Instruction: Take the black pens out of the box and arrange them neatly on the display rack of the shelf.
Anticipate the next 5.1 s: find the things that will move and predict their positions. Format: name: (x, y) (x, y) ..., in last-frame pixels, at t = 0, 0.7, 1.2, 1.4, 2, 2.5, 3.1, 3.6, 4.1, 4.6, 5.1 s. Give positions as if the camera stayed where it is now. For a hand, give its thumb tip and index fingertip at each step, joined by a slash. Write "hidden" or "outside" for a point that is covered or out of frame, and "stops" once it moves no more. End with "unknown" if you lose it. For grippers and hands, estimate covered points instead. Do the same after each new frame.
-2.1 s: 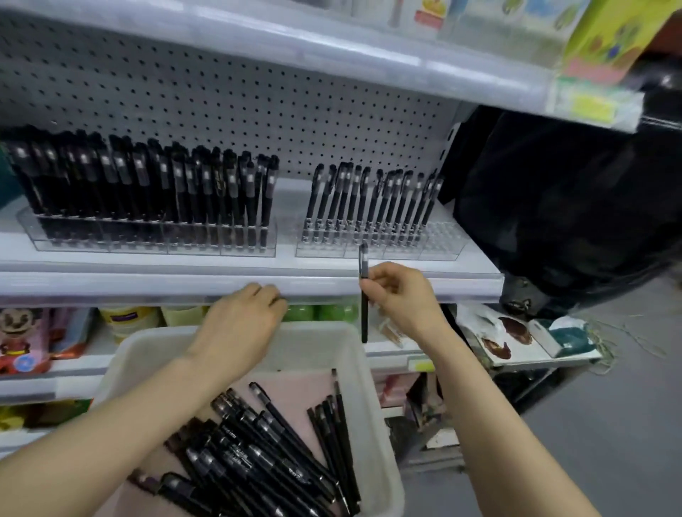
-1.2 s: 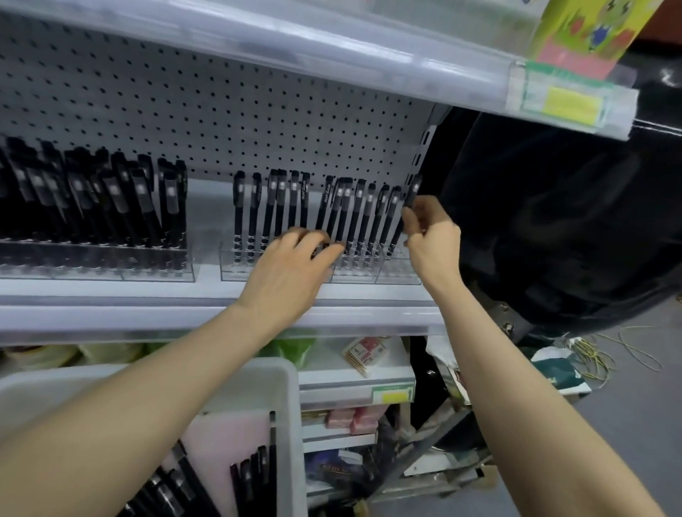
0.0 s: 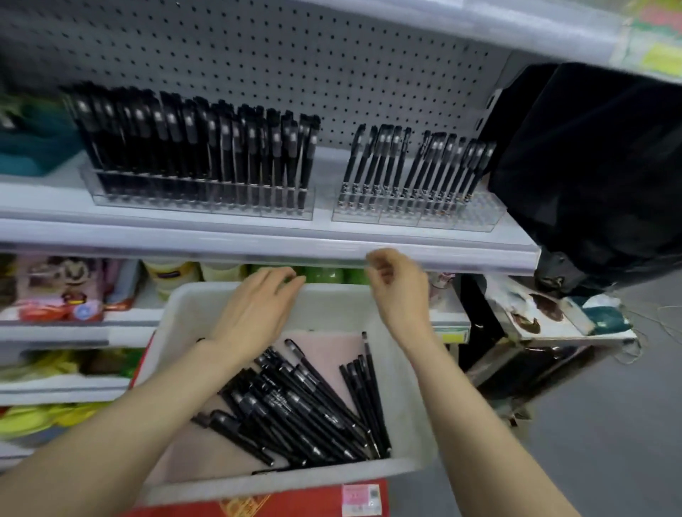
black pen: (317, 376) (323, 370) (364, 288) (413, 241) (533, 155) (488, 177) stops
black pen: hidden hidden hidden hidden hidden hidden hidden hidden hidden (338, 361) (412, 252)
left hand: (281, 308)/(295, 277) (262, 330)/(293, 281) (282, 309)/(303, 284) (324, 273)/(350, 251) (409, 223)/(425, 193) (403, 224)/(424, 195) (364, 238)/(379, 210) (278, 316)/(289, 282) (279, 319)/(293, 283) (276, 320)/(293, 283) (326, 280)/(344, 256)
right hand: (371, 269)/(366, 258) (324, 363)/(323, 362) (363, 283)/(366, 274) (416, 232)/(413, 236) (541, 146)/(540, 145) (491, 174)/(490, 175) (465, 204)/(474, 186) (341, 314)/(340, 302) (332, 357)/(337, 333) (338, 346)/(331, 335) (413, 235)/(415, 243)

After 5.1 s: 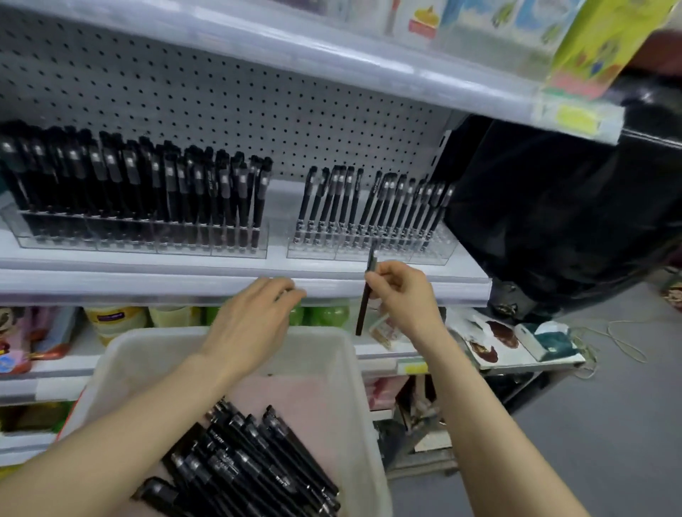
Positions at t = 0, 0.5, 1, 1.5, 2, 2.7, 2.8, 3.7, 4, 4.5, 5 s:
black pen: (367, 290) (470, 222) (449, 211) (448, 219) (442, 216) stops
bunch of black pens: (245, 467) (245, 467) (245, 467) (245, 467) (245, 467) (231, 471) (240, 465) (282, 430) stops
black pen: hidden hidden hidden hidden hidden hidden hidden (281, 362) (312, 298) (331, 174) (308, 204)
left hand: (280, 321)/(299, 295) (376, 251)/(391, 225) (360, 258)/(381, 231) (352, 263)/(370, 231) (230, 328)/(247, 301) (179, 366)/(216, 324) (178, 366)/(216, 325) (186, 365)/(219, 322) (209, 351)/(235, 315) (259, 259)/(290, 210) (260, 261)/(288, 217)
right hand: (367, 274)/(369, 281) (480, 209)/(475, 212) (453, 205)/(451, 204) (458, 222)/(460, 208) (322, 300)/(322, 287) outside/(178, 482) (195, 506)/(194, 467) (278, 368)/(282, 365) (312, 300)/(314, 290) (332, 175)/(332, 176) (307, 202)/(313, 201)

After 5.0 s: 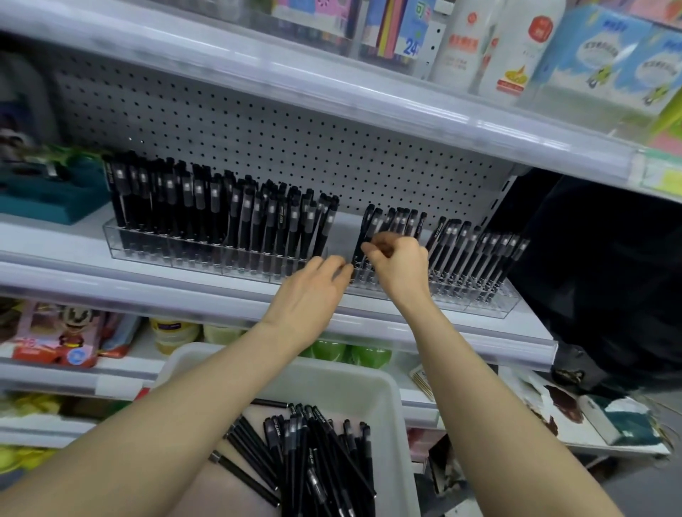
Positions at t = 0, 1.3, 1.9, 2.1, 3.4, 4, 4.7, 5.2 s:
black pen: hidden (339, 429) (411, 237) (399, 224) (379, 246) (379, 246) hidden hidden
black pen: hidden hidden hidden hidden (302, 470) (317, 456) (366, 324) (424, 223)
left hand: (315, 295)/(348, 254) (254, 385)/(275, 352) (313, 310)/(346, 266) (322, 295)/(351, 254) (247, 390)/(280, 351) (270, 384)/(285, 356) (358, 322)/(363, 302) (325, 300)/(352, 265)
right hand: (367, 240)/(372, 239) (329, 416)/(329, 404) (422, 223)/(424, 222) (408, 211)/(410, 205) (313, 415)/(316, 421) (309, 404)/(322, 414) (371, 328)/(369, 318) (416, 228)/(415, 228)

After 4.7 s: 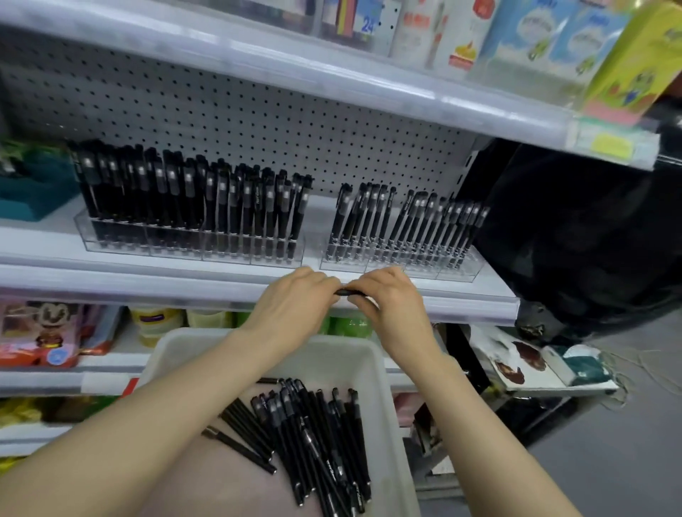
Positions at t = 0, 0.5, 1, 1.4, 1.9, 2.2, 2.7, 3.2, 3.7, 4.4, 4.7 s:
black pen: (346, 292) (393, 196) (361, 220) (360, 223) hidden hidden hidden hidden hidden hidden hidden
black pen: hidden hidden hidden hidden hidden (296, 441) (304, 382) (407, 218) (374, 221) (367, 225) hidden
left hand: (338, 292)/(342, 274) (306, 277)/(330, 242) (309, 275)/(330, 243) (275, 321)/(292, 296) (245, 393)/(267, 359) (242, 378)/(266, 335) (239, 383)/(266, 336) (308, 289)/(337, 244) (312, 277)/(334, 241) (267, 330)/(287, 297) (252, 359)/(271, 322)
right hand: (351, 297)/(348, 288) (386, 202)/(386, 202) (361, 225)/(365, 224) (358, 265)/(356, 264) (278, 410)/(294, 409) (272, 421)/(292, 414) (304, 360)/(309, 358) (409, 212)/(409, 215) (371, 216)/(374, 217) (363, 276)/(363, 271) (314, 384)/(319, 385)

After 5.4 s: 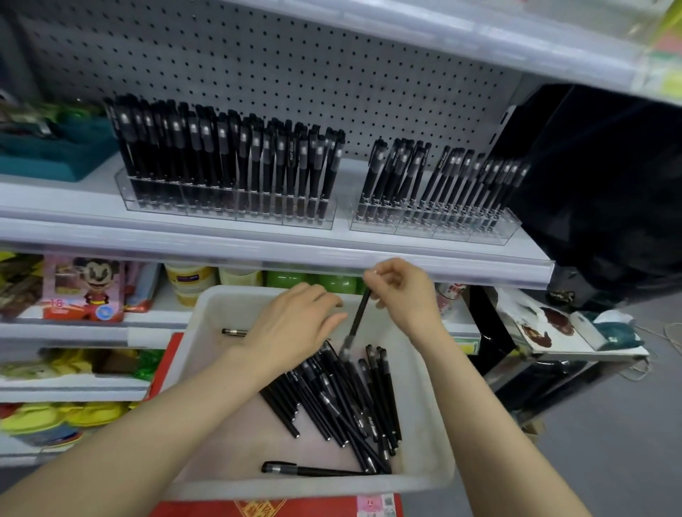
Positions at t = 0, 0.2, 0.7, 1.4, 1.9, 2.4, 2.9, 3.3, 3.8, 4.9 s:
black pen: (358, 317) (369, 278) (398, 246) (420, 177) (417, 181) hidden hidden hidden hidden hidden
black pen: hidden hidden hidden hidden hidden hidden (355, 383) (344, 302) (361, 270) (431, 186)
left hand: (345, 313)/(338, 304) (353, 300)/(346, 298) (367, 245)/(374, 206) (337, 237)/(367, 204) (331, 259)/(355, 226) (282, 329)/(294, 286) (288, 324)/(299, 286) (337, 323)/(326, 309) (348, 281)/(336, 282) (346, 237)/(372, 202)
right hand: (366, 275)/(373, 277) (398, 244)/(401, 249) (398, 249)/(397, 244) (419, 176)/(419, 176) (417, 204)/(422, 190) (347, 345)/(350, 342) (343, 349)/(346, 348) (358, 270)/(361, 271) (380, 263)/(378, 247) (423, 185)/(425, 187)

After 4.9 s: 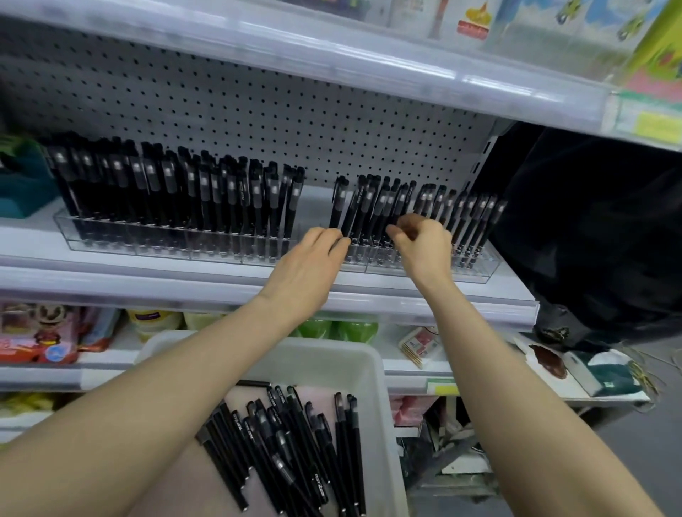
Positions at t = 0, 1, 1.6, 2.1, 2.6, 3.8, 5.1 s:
black pen: hidden hidden (298, 420) (321, 344) (397, 256) (398, 224) hidden
left hand: (311, 277)/(338, 240) (226, 374)/(247, 334) (245, 384)/(272, 345) (285, 351)/(283, 342) (323, 301)/(330, 269) (297, 311)/(311, 281) (252, 365)/(271, 342)
right hand: (393, 222)/(397, 222) (314, 370)/(312, 369) (290, 397)/(294, 394) (334, 347)/(334, 339) (406, 245)/(403, 245) (393, 267)/(395, 255) (317, 355)/(321, 356)

